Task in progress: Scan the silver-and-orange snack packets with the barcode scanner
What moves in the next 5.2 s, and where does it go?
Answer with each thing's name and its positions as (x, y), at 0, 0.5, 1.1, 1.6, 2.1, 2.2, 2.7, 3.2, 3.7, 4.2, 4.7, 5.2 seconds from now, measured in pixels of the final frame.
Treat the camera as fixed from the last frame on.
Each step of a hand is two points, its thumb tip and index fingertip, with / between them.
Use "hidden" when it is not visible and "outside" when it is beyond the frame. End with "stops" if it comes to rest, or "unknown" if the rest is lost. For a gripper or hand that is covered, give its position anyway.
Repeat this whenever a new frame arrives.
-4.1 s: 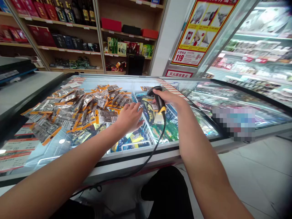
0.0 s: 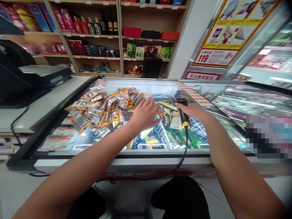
black and yellow barcode scanner: (179, 115) (172, 114) (173, 112) (173, 112) (173, 112) (173, 112) (173, 112) (173, 112) (173, 112) (173, 112) (173, 112) (154, 110)
pile of silver-and-orange snack packets: (106, 108) (106, 108) (97, 108) (85, 114) (80, 114) (87, 116) (77, 124) (32, 147) stops
left hand: (161, 119)/(158, 105) (81, 103)/(76, 96) (88, 105)/(85, 98) (83, 108)/(80, 102) (78, 106)/(79, 102) (79, 107)/(79, 102) (76, 107)/(79, 102) (68, 104)/(55, 83) (83, 131)/(67, 98) outside/(28, 139) (69, 128)/(72, 149) (123, 139)/(128, 122)

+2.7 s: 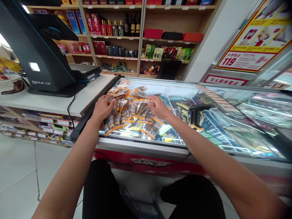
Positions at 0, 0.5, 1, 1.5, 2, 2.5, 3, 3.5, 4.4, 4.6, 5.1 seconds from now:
black and yellow barcode scanner: (197, 114) (197, 114) (197, 114) (197, 114) (197, 114) (184, 108) (148, 95) (158, 105) (155, 104) (150, 101) (152, 102)
silver-and-orange snack packet: hidden hidden hidden hidden hidden hidden (168, 103) (174, 101) (187, 98) (193, 106) (193, 106)
left hand: (115, 100)/(114, 97) (117, 96)/(110, 80) (134, 117)/(119, 91) (87, 90)/(103, 117) (134, 112)/(127, 128) (165, 127)/(164, 115) (155, 88)/(153, 95) (162, 97)/(162, 107) (160, 99)/(160, 107) (154, 94)/(155, 102) (155, 96)/(157, 105)
right hand: (147, 101)/(147, 96) (147, 105)/(151, 89) (146, 116)/(148, 94) (193, 87)/(180, 113) (182, 113)/(187, 114) (178, 121)/(189, 106) (164, 103)/(166, 101) (170, 97)/(172, 94) (181, 96)/(183, 97) (184, 98)/(193, 93) (160, 113)/(161, 108)

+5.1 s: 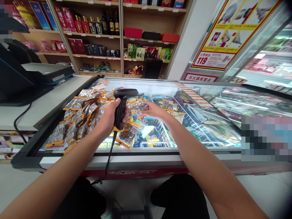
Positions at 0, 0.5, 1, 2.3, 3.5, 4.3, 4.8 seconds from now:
black and yellow barcode scanner: (121, 105) (125, 108) (120, 105) (134, 116) (117, 104) (123, 107) (114, 102)
silver-and-orange snack packet: (140, 108) (147, 98) (157, 98) hidden (162, 101) hidden hidden
silver-and-orange snack packet: (129, 133) (129, 133) (129, 133) (153, 101) (153, 106) hidden hidden
silver-and-orange snack packet: hidden hidden hidden hidden (130, 120) (143, 97) (153, 100)
left hand: (121, 98)/(126, 108) (123, 100)/(129, 108) (118, 98)/(124, 106) (133, 110)/(133, 124) (116, 95)/(124, 103) (123, 100)/(128, 109) (113, 94)/(121, 101)
right hand: (137, 116)/(139, 109) (143, 105)/(145, 100) (156, 103)/(159, 99) (156, 94)/(158, 95) (127, 115)/(133, 117) (144, 97)/(147, 98) (150, 99)/(153, 95)

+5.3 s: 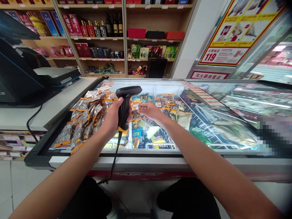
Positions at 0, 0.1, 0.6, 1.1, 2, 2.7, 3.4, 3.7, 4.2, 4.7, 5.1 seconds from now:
black and yellow barcode scanner: (125, 105) (126, 106) (134, 114) (133, 114) (120, 102) (122, 103) (129, 108) (126, 105) (121, 102) (131, 112) (136, 118)
silver-and-orange snack packet: (136, 110) (139, 108) (152, 93) (154, 93) (155, 102) (155, 102) hidden hidden hidden hidden hidden
silver-and-orange snack packet: hidden hidden hidden hidden (131, 115) (133, 113) (150, 98) (156, 99) (156, 104) hidden hidden
silver-and-orange snack packet: hidden hidden hidden hidden hidden hidden hidden hidden (131, 117) (156, 98) (158, 100)
left hand: (125, 97)/(130, 106) (127, 98)/(132, 108) (136, 106)/(138, 121) (133, 107)/(137, 119) (119, 93)/(127, 102) (122, 96)/(129, 102) (130, 100)/(134, 110) (126, 98)/(130, 108) (121, 95)/(127, 104) (134, 105)/(134, 117) (141, 114)/(138, 124)
right hand: (137, 111)/(138, 106) (143, 106)/(143, 102) (153, 96)/(154, 91) (155, 96)/(156, 92) (127, 123)/(133, 119) (132, 123)/(133, 113) (151, 100)/(151, 90) (157, 98)/(160, 88) (130, 122)/(133, 115) (159, 91)/(156, 88) (161, 91)/(157, 89)

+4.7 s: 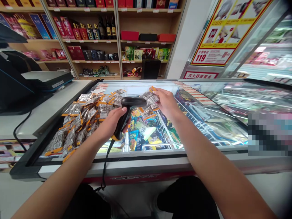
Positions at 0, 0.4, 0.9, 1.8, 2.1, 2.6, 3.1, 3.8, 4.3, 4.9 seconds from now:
black and yellow barcode scanner: (125, 114) (130, 120) (117, 107) (125, 114) (125, 113) (111, 103) (112, 103) (124, 112) (120, 95) (111, 91)
silver-and-orange snack packet: hidden hidden hidden hidden hidden hidden (126, 115) (142, 111) (145, 112) hidden
silver-and-orange snack packet: hidden hidden hidden (108, 148) (108, 148) (108, 148) (108, 148) (108, 148) (108, 148) (119, 120)
left hand: (128, 107)/(128, 119) (135, 116)/(133, 126) (117, 100)/(125, 107) (127, 108)/(127, 120) (127, 108)/(128, 121) (109, 95)/(118, 103) (112, 96)/(120, 105) (127, 106)/(126, 118) (122, 86)/(124, 96) (110, 82)/(118, 92)
right hand: (153, 92)/(149, 89) (154, 92)/(151, 90) (159, 93)/(161, 86) (147, 94)/(148, 99) (146, 96)/(146, 100) (145, 99)/(149, 92) (125, 121)/(127, 109) (143, 100)/(138, 94) (144, 99)/(148, 94) (124, 125)/(124, 118)

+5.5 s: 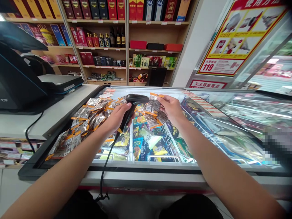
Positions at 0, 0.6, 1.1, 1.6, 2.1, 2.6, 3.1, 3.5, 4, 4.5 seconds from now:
black and yellow barcode scanner: (130, 109) (127, 105) (119, 98) (125, 105) (131, 109) (120, 102) (120, 102) (123, 103) (133, 114) (128, 109)
silver-and-orange snack packet: (153, 105) (156, 105) (151, 113) hidden hidden hidden hidden hidden hidden hidden
silver-and-orange snack packet: hidden hidden (128, 114) (149, 106) (153, 105) (152, 110) (152, 110) hidden hidden hidden
silver-and-orange snack packet: hidden hidden hidden hidden hidden hidden (129, 119) (137, 115) (151, 100) (154, 102)
left hand: (134, 103)/(132, 114) (128, 97)/(132, 107) (119, 88)/(125, 100) (126, 96)/(130, 104) (132, 100)/(137, 110) (120, 91)/(126, 101) (120, 89)/(126, 100) (124, 94)/(129, 103) (137, 106)/(138, 118) (131, 100)/(133, 109)
right hand: (156, 98)/(157, 98) (159, 99)/(163, 94) (130, 116)/(130, 108) (157, 101)/(149, 102) (163, 98)/(154, 98) (166, 100)/(160, 99) (127, 126)/(128, 117) (138, 124)/(135, 107) (144, 113)/(152, 88) (148, 108)/(155, 90)

